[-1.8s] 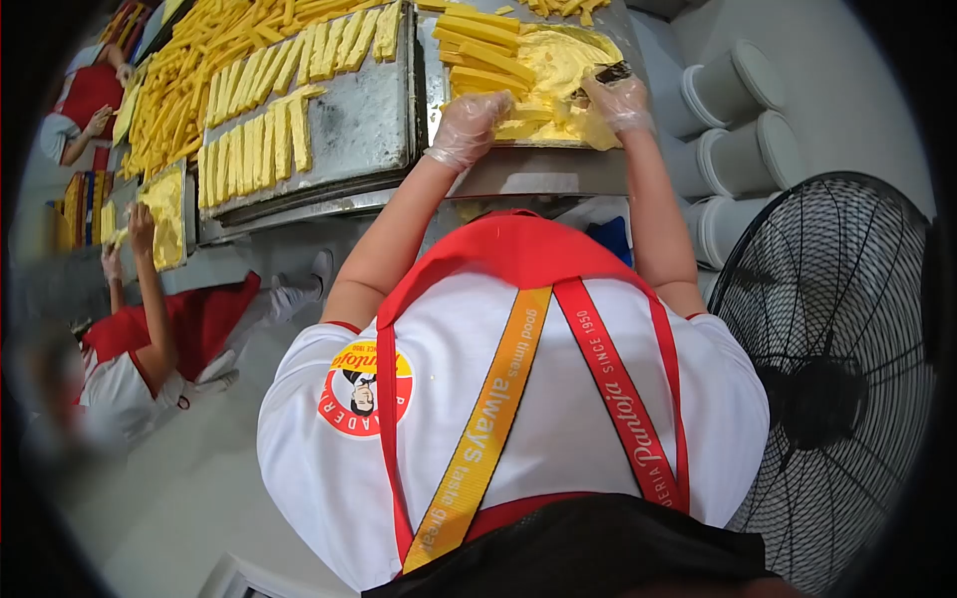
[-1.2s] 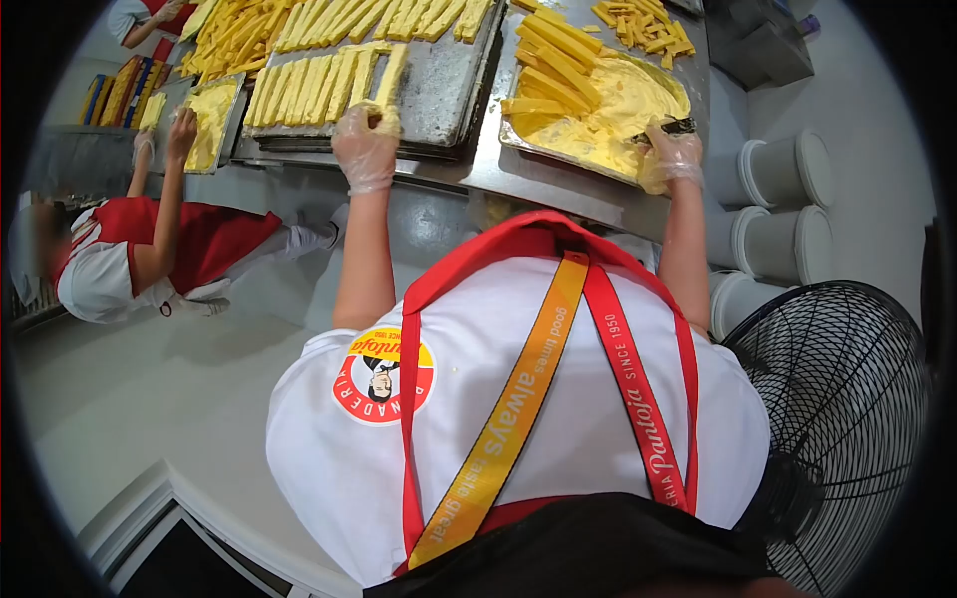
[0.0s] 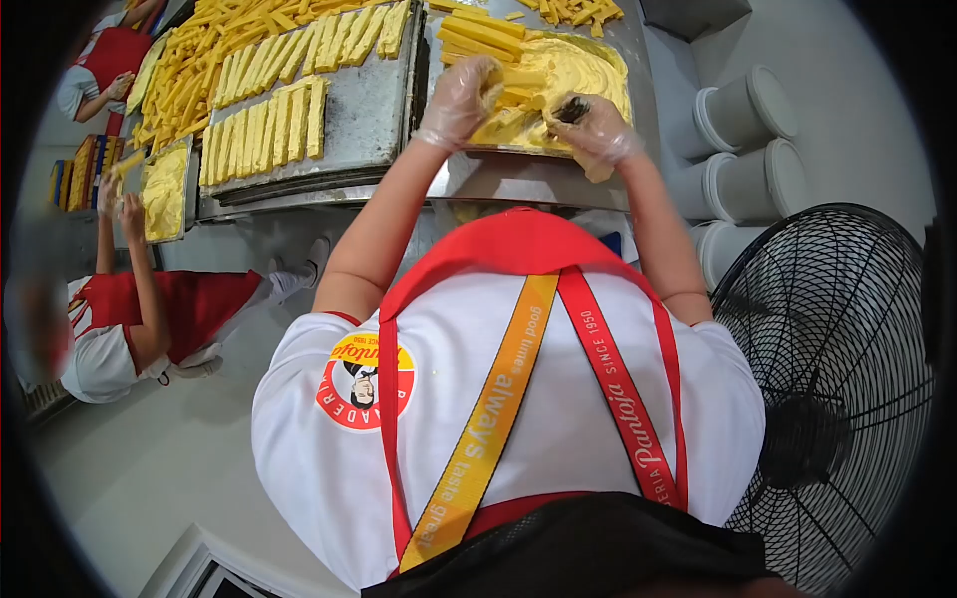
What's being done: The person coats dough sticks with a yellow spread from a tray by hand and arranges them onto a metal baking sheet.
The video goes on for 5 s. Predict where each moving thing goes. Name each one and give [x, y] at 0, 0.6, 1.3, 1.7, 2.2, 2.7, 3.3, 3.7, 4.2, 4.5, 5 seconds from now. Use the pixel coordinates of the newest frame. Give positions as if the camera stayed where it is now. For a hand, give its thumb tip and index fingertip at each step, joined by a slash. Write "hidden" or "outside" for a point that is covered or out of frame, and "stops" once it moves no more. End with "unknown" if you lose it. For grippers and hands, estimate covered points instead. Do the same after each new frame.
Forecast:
black-handled spatula: [570, 111] [599, 90] [602, 94] [602, 97] [575, 102] [551, 103] [597, 87] [600, 95] [603, 82] [592, 76] [605, 85]
yellow dough stick: [516, 78] [513, 97] [514, 112] [458, 101] [328, 115] stops
yellow dough stick: hidden hidden hidden hidden [470, 107] [482, 104] [520, 112] [522, 114] [529, 117] [528, 118] [483, 114]
left hand: [499, 87]/[498, 69] [498, 117]/[495, 88] [500, 116]/[488, 113] [443, 117]/[433, 111] [331, 145]/[312, 146] [456, 117]/[453, 104] [499, 118]/[492, 96] [504, 117]/[493, 103] [501, 125]/[506, 117] [496, 129]/[504, 123] [468, 134]/[466, 121]
right hand: [556, 112]/[562, 108] [574, 88]/[585, 88] [584, 91]/[595, 92] [578, 97]/[591, 100] [543, 105]/[556, 105] [533, 115]/[538, 111] [576, 89]/[583, 83] [574, 96]/[574, 94] [576, 90]/[592, 94] [569, 85]/[585, 89] [583, 90]/[603, 94]

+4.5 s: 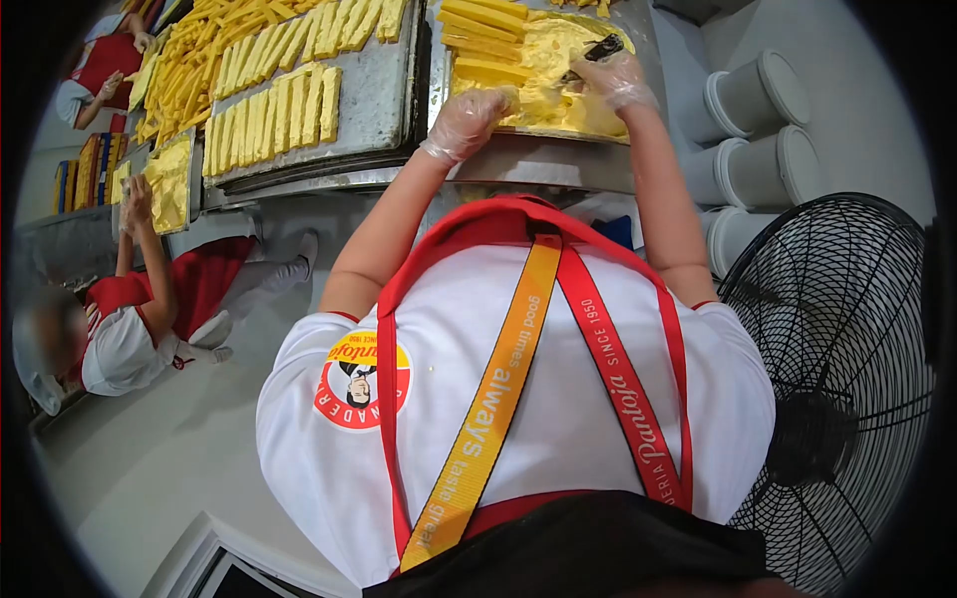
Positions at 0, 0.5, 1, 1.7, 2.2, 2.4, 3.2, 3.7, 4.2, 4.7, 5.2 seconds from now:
black-handled spatula: [597, 55] [611, 65] [593, 69] [585, 55] [570, 88] [603, 62] [587, 71] [598, 76] [560, 85] [544, 69] [584, 54]
yellow dough stick: [531, 99] [485, 95] [341, 96] stops
yellow dough stick: hidden hidden [488, 75] [504, 75] [498, 93] [504, 93] [507, 96] [384, 71] [358, 91] stops
left hand: [498, 111]/[506, 104] [468, 116]/[466, 103] [351, 128]/[330, 130] [463, 66]/[464, 61] [468, 97]/[465, 82] [476, 102]/[471, 79] [480, 102]/[467, 89] [378, 104]/[369, 101] [364, 110]/[335, 105] [462, 31]/[437, 33] [461, 54]/[444, 55]
right hand: [572, 65]/[590, 69] [588, 69]/[609, 74] [563, 72]/[581, 76] [560, 62]/[577, 64] [552, 100]/[559, 93] [579, 64]/[595, 63] [561, 73]/[574, 76] [573, 78]/[587, 77] [538, 91]/[547, 90] [529, 77]/[538, 74] [559, 56]/[574, 55]

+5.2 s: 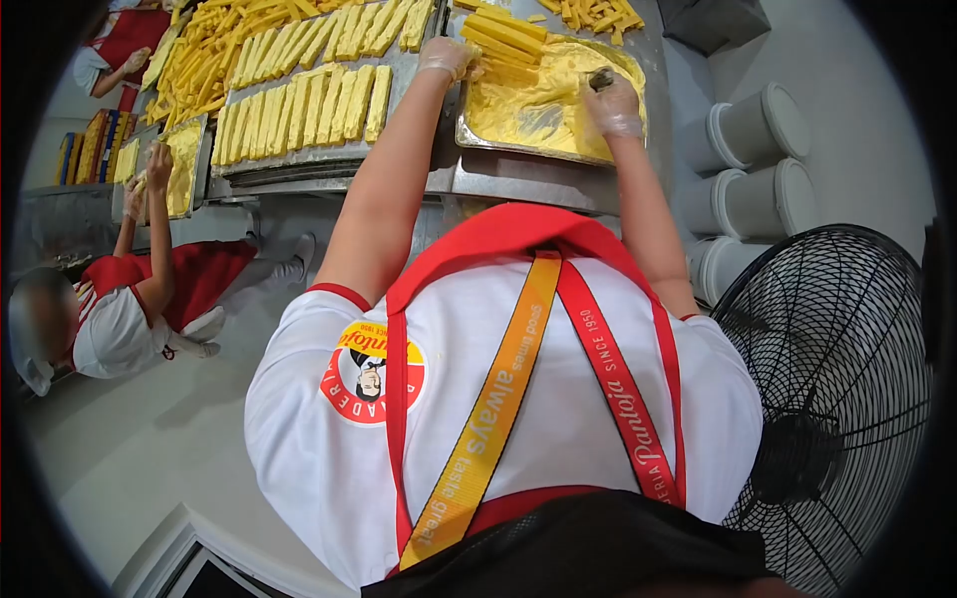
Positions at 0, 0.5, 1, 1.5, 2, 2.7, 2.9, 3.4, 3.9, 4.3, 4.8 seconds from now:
black-handled spatula: [600, 81] [605, 83] [597, 92] [610, 93] [598, 94] [568, 82] [553, 105] [600, 92] [611, 90] [604, 91] [600, 82]
yellow dough stick: [502, 69] [523, 104] [524, 107] [501, 99] [397, 98] stops
yellow dough stick: hidden hidden hidden hidden [498, 52] [503, 48] [500, 50] [523, 107] stops
left hand: [480, 70]/[463, 69] [501, 110]/[494, 90] [502, 114]/[495, 93] [488, 109]/[476, 98] [395, 131]/[380, 125] [487, 32]/[456, 21] [480, 38]/[452, 26] [501, 111]/[493, 95] [503, 115]/[495, 99] [501, 109]/[484, 93] [506, 113]/[496, 104]
right hand: [576, 81]/[589, 80] [577, 83]/[580, 84] [573, 92]/[579, 95] [586, 90]/[598, 97] [574, 92]/[584, 94] [546, 87]/[555, 89] [540, 105]/[549, 99] [579, 99]/[586, 102] [590, 90]/[594, 87] [581, 88]/[588, 90] [570, 85]/[576, 89]

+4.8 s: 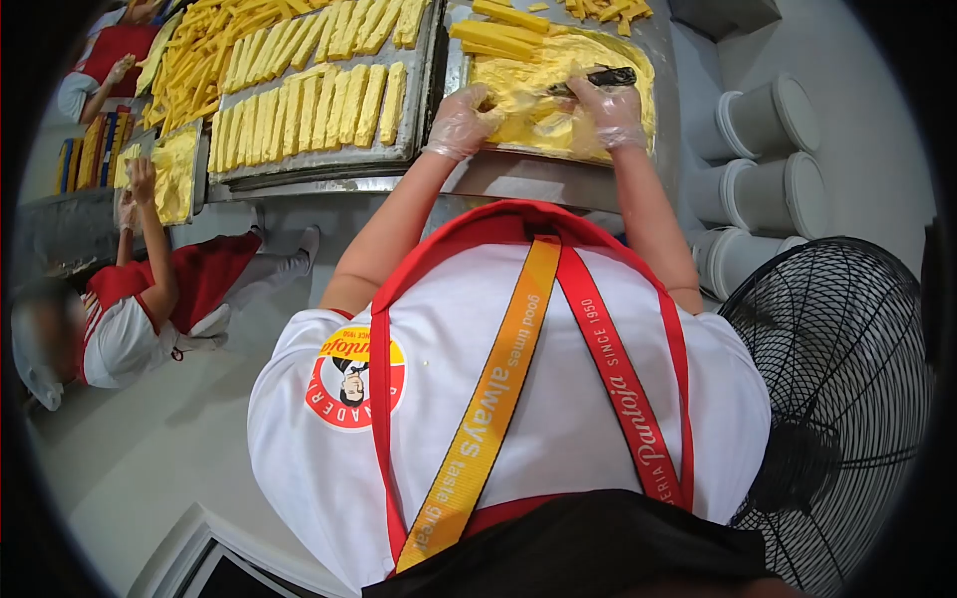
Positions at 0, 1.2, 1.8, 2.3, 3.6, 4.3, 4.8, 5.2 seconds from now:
black-handled spatula: [601, 79] [597, 89] [585, 90] [579, 72] [596, 75] [524, 84] [574, 67] [593, 69]
metal baking sheet: [318, 84] [318, 84] [303, 82] [302, 70] [170, 143] [165, 153] stops
yellow dough stick: [520, 99] [399, 107] hidden hidden hidden hidden hidden hidden
left hand: [503, 112]/[493, 102] [315, 170]/[320, 174] [286, 149]/[290, 144] [270, 144]/[275, 117] [163, 221]/[151, 206] [154, 232]/[153, 212] stops
right hand: [569, 83]/[576, 86] [571, 84]/[584, 88] [565, 94]/[576, 90] [562, 72]/[571, 76] [578, 77]/[584, 83] [500, 93]/[509, 95] [554, 76]/[558, 71] [578, 75]/[583, 72]

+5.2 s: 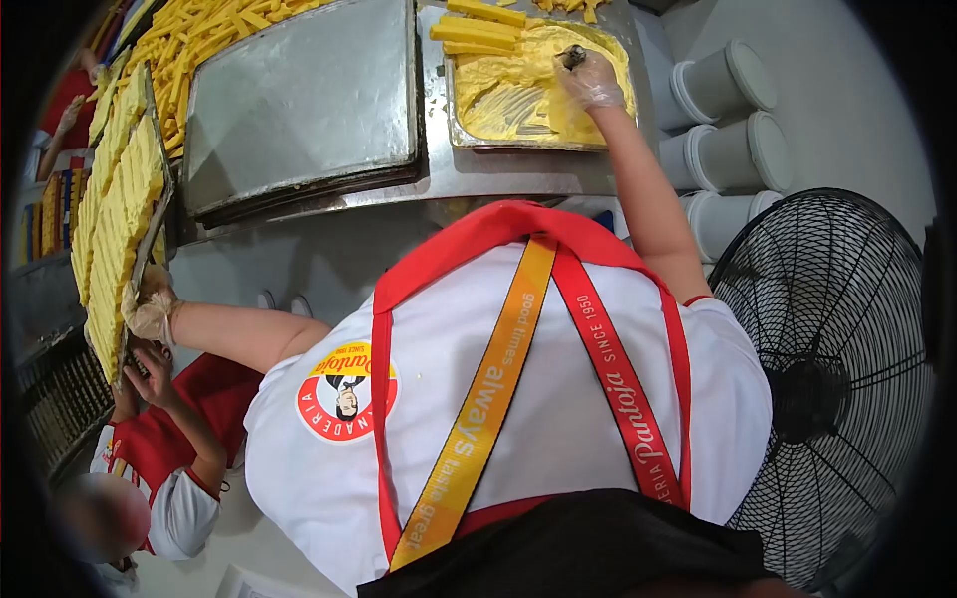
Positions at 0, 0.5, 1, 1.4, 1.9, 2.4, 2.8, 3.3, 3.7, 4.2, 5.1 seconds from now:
black-handled spatula: [571, 58] [564, 82] [540, 86] [546, 106] [576, 72] [587, 67] [582, 76] [561, 93] [552, 85] [558, 66] [577, 74]
yellow dough stick: hidden [482, 51] [482, 51] [487, 53] [501, 94] [505, 92] [453, 77] [185, 99] stops
yellow dough stick: hidden hidden hidden hidden hidden hidden [465, 37] [465, 37] [465, 37] [472, 41] [497, 92]
left hand: [124, 294]/[118, 280] [105, 299]/[102, 277] [463, 56]/[462, 37] [466, 58]/[467, 42] [475, 101]/[470, 80] [478, 105]/[474, 81] [428, 90]/[420, 81] [185, 122]/[177, 121] [252, 55]/[218, 44] [438, 44]/[432, 33] [467, 100]/[462, 75]
right hand: [558, 65]/[561, 62] [548, 88]/[557, 83] [531, 90]/[532, 82] [536, 110]/[535, 100] [556, 81]/[566, 86] [564, 79]/[555, 69] [562, 75]/[567, 77] [538, 91]/[547, 84] [524, 90]/[529, 86] [539, 69]/[547, 63] [553, 76]/[554, 75]

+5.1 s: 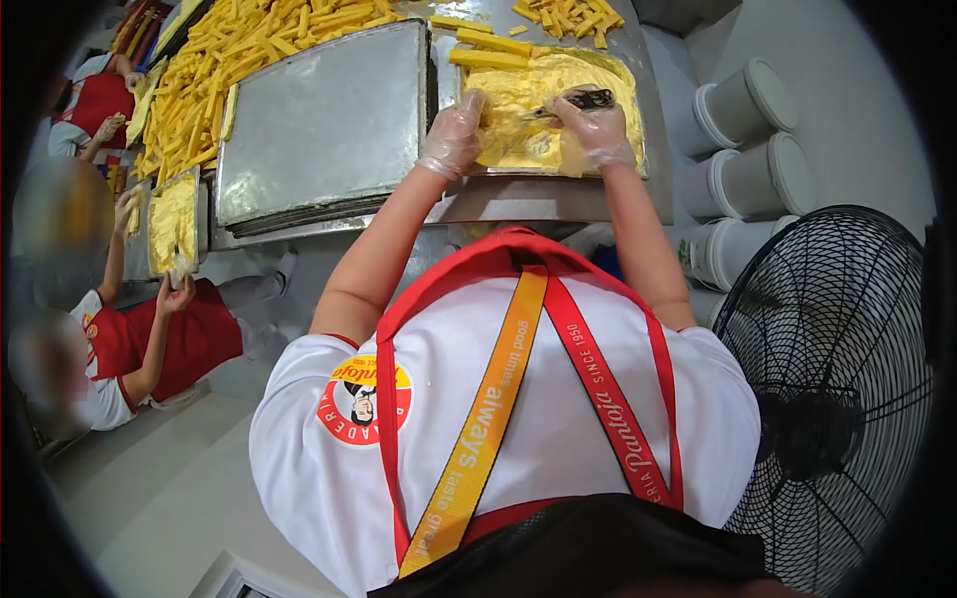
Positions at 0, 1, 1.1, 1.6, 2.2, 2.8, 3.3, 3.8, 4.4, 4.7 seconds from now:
black-handled spatula: [582, 102] [587, 105] [582, 106] [553, 103] [601, 98] [583, 96] [599, 100] [595, 102] [541, 99] [583, 93]
yellow dough stick: [511, 120] [237, 103] stops
yellow dough stick: [487, 60] [487, 60] [487, 60] [493, 61] [506, 120] [505, 116] [484, 107] [245, 103] stops
yellow dough stick: [495, 43] [495, 43] [495, 43] [495, 43] [495, 43] [495, 43] [495, 43] [495, 43] [500, 39] [516, 88]
left hand: [482, 127]/[477, 104] [234, 127]/[227, 127] [236, 125]/[226, 127] [464, 62]/[468, 50] [484, 121]/[483, 114] [484, 121]/[479, 110] [462, 112]/[451, 105] [248, 122]/[239, 125] [474, 42]/[477, 26] [484, 88]/[483, 78]
right hand: [558, 104]/[560, 103] [560, 103]/[573, 104] [556, 106]/[569, 106] [543, 105]/[544, 98] [578, 109]/[591, 104] [553, 101]/[560, 97] [569, 106]/[587, 115] [566, 102]/[582, 108] [527, 106]/[531, 95] [563, 98]/[576, 94]

